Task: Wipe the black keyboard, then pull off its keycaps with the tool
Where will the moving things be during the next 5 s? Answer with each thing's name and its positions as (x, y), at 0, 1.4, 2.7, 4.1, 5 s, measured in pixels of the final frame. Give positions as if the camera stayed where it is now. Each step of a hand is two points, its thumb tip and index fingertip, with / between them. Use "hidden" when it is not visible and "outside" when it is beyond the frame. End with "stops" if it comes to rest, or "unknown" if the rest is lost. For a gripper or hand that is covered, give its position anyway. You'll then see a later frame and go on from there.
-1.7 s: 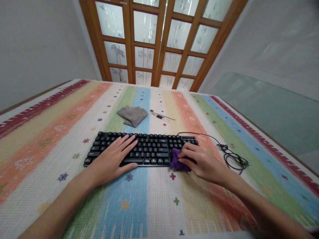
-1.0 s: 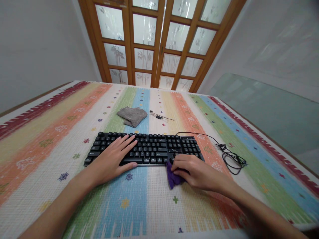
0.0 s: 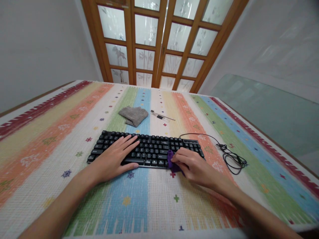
purple cloth: (173, 161) (178, 161) (183, 158) (188, 157) (189, 155)
right hand: (177, 160)/(172, 165) (188, 161)/(178, 161) (190, 154)/(184, 155) (193, 154)/(189, 156) (196, 157)/(193, 160)

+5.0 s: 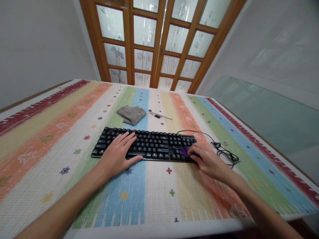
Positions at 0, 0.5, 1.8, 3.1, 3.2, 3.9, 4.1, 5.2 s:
purple cloth: (185, 152) (185, 138) (189, 152) (187, 142) (187, 145) (191, 146) (191, 142) (192, 145)
right hand: (192, 154)/(188, 157) (190, 138)/(186, 138) (193, 152)/(191, 154) (191, 142)/(188, 145) (192, 146)/(190, 148) (197, 144)/(194, 145) (194, 141)/(191, 141) (194, 142)/(192, 144)

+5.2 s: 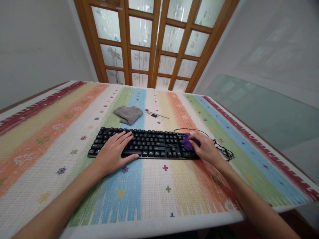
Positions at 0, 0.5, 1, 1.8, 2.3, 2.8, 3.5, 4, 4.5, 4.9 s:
purple cloth: (187, 142) (188, 145) (188, 136) (189, 150) (185, 149) (187, 150) (186, 147) (187, 153) (190, 157) (188, 157)
right hand: (190, 140)/(188, 142) (191, 144)/(189, 146) (191, 134)/(189, 135) (191, 144)/(189, 146) (187, 145)/(185, 148) (190, 145)/(188, 148) (189, 144)/(187, 148) (190, 148)/(190, 152) stops

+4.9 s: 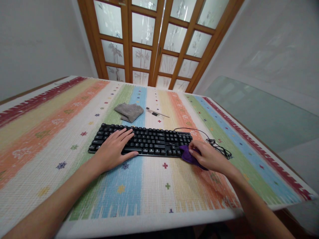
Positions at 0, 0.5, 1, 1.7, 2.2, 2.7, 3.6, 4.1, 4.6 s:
black keyboard: (144, 141) (144, 141) (143, 141) (144, 141) (146, 142) (148, 143) (149, 142) (150, 142) (163, 149)
purple cloth: (188, 155) (189, 156) (192, 127) (189, 124) (173, 114) (161, 110) (165, 111) stops
right hand: (190, 150)/(190, 153) (190, 150)/(191, 153) (194, 120)/(195, 122) (193, 120)/(193, 119) (178, 113)/(176, 111) (165, 112)/(160, 113) (188, 131)/(186, 132) (189, 129)/(185, 134) (198, 128)/(197, 138)

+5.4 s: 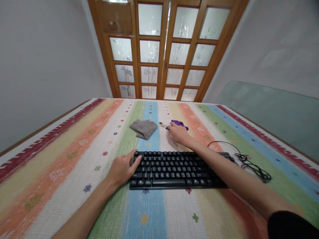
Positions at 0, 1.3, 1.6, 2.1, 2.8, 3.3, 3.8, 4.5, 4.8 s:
black keyboard: (180, 169) (186, 171) (187, 171) (186, 171) (186, 171) (187, 170) stops
black and metal keycap puller: (167, 127) (138, 138) (141, 139) (145, 142) (146, 145) (136, 148) (139, 138) (139, 139) (147, 146)
left hand: (140, 156)/(138, 152) (133, 154)/(135, 152) (131, 153)/(135, 151) (131, 153)/(135, 153) (131, 154)/(135, 154) (132, 154)/(134, 157) (132, 154)/(136, 153) (139, 152)/(136, 153) (142, 159)/(139, 155)
right hand: (170, 132)/(169, 131) (132, 140)/(137, 138) (135, 142)/(139, 141) (138, 143)/(140, 144) (138, 146)/(140, 148) (130, 152)/(131, 154) (134, 137)/(138, 143) (134, 137)/(138, 143) (144, 142)/(145, 149)

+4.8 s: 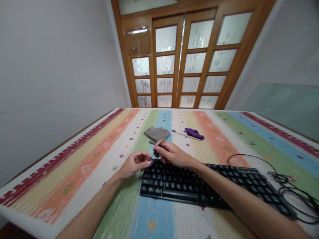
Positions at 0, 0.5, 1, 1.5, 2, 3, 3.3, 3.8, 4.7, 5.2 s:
black and metal keycap puller: (158, 151) (167, 152) (181, 151) (190, 151) (183, 153) (156, 152) (150, 149) (159, 149) (164, 147) (166, 147)
black keycap: hidden (160, 161) (154, 151) (154, 140) (156, 142) stops
left hand: (152, 163)/(150, 160) (160, 164)/(159, 160) (157, 153)/(158, 152) (158, 143)/(160, 142) (156, 144)/(159, 142) (155, 155)/(155, 159) (154, 155)/(154, 160) (155, 158)/(158, 157) (158, 158)/(158, 159) (159, 158)/(158, 157)
right hand: (154, 147)/(156, 153) (162, 150)/(162, 155) (179, 145)/(178, 152) (192, 144)/(186, 150) (184, 147)/(179, 152) (152, 155)/(155, 160) (148, 153)/(151, 157) (154, 143)/(156, 151) (160, 142)/(162, 149) (163, 141)/(165, 148)

